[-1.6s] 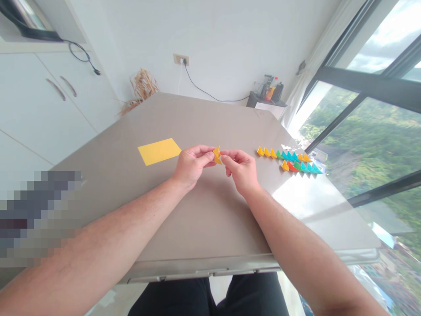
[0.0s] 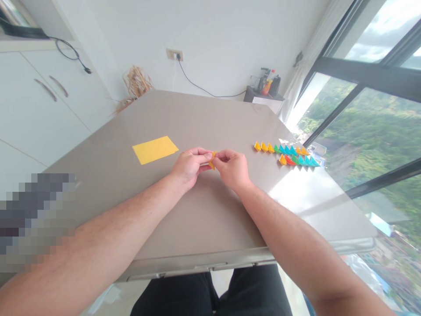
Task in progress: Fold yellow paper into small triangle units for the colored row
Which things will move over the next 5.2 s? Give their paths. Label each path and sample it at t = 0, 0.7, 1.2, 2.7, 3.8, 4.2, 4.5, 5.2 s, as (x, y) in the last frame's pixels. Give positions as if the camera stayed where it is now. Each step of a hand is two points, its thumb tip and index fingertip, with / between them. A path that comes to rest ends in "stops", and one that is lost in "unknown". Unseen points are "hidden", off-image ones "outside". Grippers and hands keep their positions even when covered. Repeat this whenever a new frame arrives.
left hand: (215, 155)/(210, 156) (215, 151)/(215, 154) (215, 152)/(213, 155) (219, 161)/(223, 155) (216, 156)/(215, 155) (213, 156)/(212, 155) (210, 156)/(209, 154) (218, 161)/(216, 154)

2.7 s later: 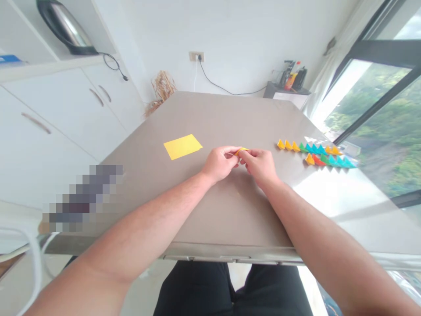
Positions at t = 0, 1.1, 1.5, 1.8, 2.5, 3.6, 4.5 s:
left hand: (243, 157)/(247, 151) (240, 153)/(239, 151) (238, 152)/(236, 151) (235, 152)/(234, 150) (242, 157)/(240, 151) (238, 147)/(237, 146) (238, 152)/(238, 149)

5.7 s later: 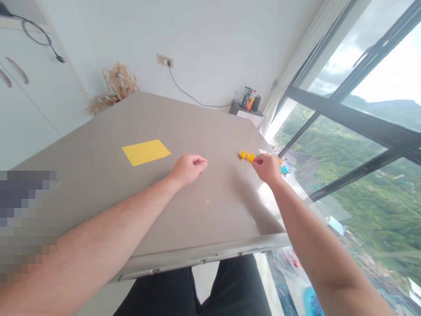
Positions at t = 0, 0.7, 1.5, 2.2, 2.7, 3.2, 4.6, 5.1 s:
small yellow origami boat: (251, 158) (256, 166) stops
left hand: (207, 165)/(207, 165) (207, 166)/(206, 170) (207, 166)/(205, 170) (207, 166)/(204, 170) (207, 166)/(205, 171) (207, 167)/(204, 171) (153, 161)/(147, 151) (154, 161)/(145, 147)
right hand: (256, 163)/(253, 163) (261, 170)/(259, 170) (262, 170)/(258, 170) (266, 173)/(266, 170) (266, 172)/(263, 173) (281, 166)/(279, 167) (155, 160)/(163, 156) (157, 161)/(162, 155)

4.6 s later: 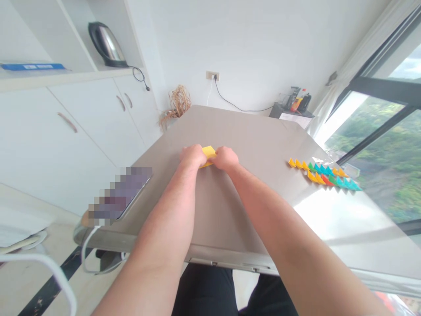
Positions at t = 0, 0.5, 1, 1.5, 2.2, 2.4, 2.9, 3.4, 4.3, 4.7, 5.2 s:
yellow paper sheet: (207, 154) (207, 153) (207, 154) (206, 158) (206, 149) (216, 145) (260, 174) (260, 174) (258, 171) (260, 165) (264, 168)
left hand: (208, 162)/(203, 153) (208, 162)/(201, 150) (207, 162)/(198, 148) (202, 156)/(200, 150) (198, 144)/(197, 139) (208, 141)/(206, 137) (255, 168)/(253, 166) (253, 172)/(256, 167) (249, 173)/(255, 166) (251, 167)/(256, 163) (259, 165)/(253, 162)
right hand: (210, 161)/(215, 158) (211, 162)/(214, 157) (215, 156)/(215, 156) (215, 160)/(213, 158) (231, 157)/(226, 153) (245, 154)/(243, 153) (263, 168)/(262, 165) (264, 168)/(263, 168) (250, 184)/(257, 175) (257, 170)/(258, 171) (261, 168)/(264, 171)

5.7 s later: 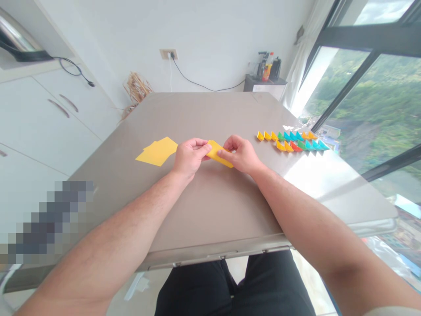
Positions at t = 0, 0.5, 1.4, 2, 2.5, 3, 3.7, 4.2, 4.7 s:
yellow paper sheet: (220, 154) (222, 158) (222, 158) (221, 167) (219, 157) (219, 157) (218, 153) (224, 147) (227, 145)
left hand: (213, 146)/(209, 146) (214, 148)/(213, 148) (214, 148)/(214, 149) (214, 152)/(214, 154) (216, 145)/(212, 150) (211, 143)/(210, 148) (218, 143)/(215, 151) (221, 151)/(219, 155) (223, 157)/(220, 157)
right hand: (218, 152)/(226, 152) (219, 153)/(224, 157) (220, 153)/(224, 157) (218, 159)/(224, 162) (221, 148)/(228, 154) (220, 149)/(227, 154) (223, 145)/(230, 152) (228, 141)/(235, 148) (232, 137)/(239, 146)

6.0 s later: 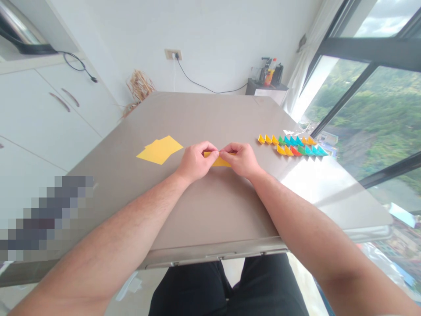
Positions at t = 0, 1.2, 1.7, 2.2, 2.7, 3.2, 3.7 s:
left hand: (216, 153)/(216, 155) (209, 148)/(210, 146) (206, 149)/(209, 143) (214, 157)/(215, 160) (213, 156)/(213, 161) (214, 156)/(215, 161) (216, 156)/(216, 161)
right hand: (222, 155)/(221, 157) (225, 148)/(230, 154) (224, 149)/(230, 155) (220, 156)/(223, 162) (219, 156)/(217, 158) (220, 153)/(225, 159) (219, 158)/(223, 159)

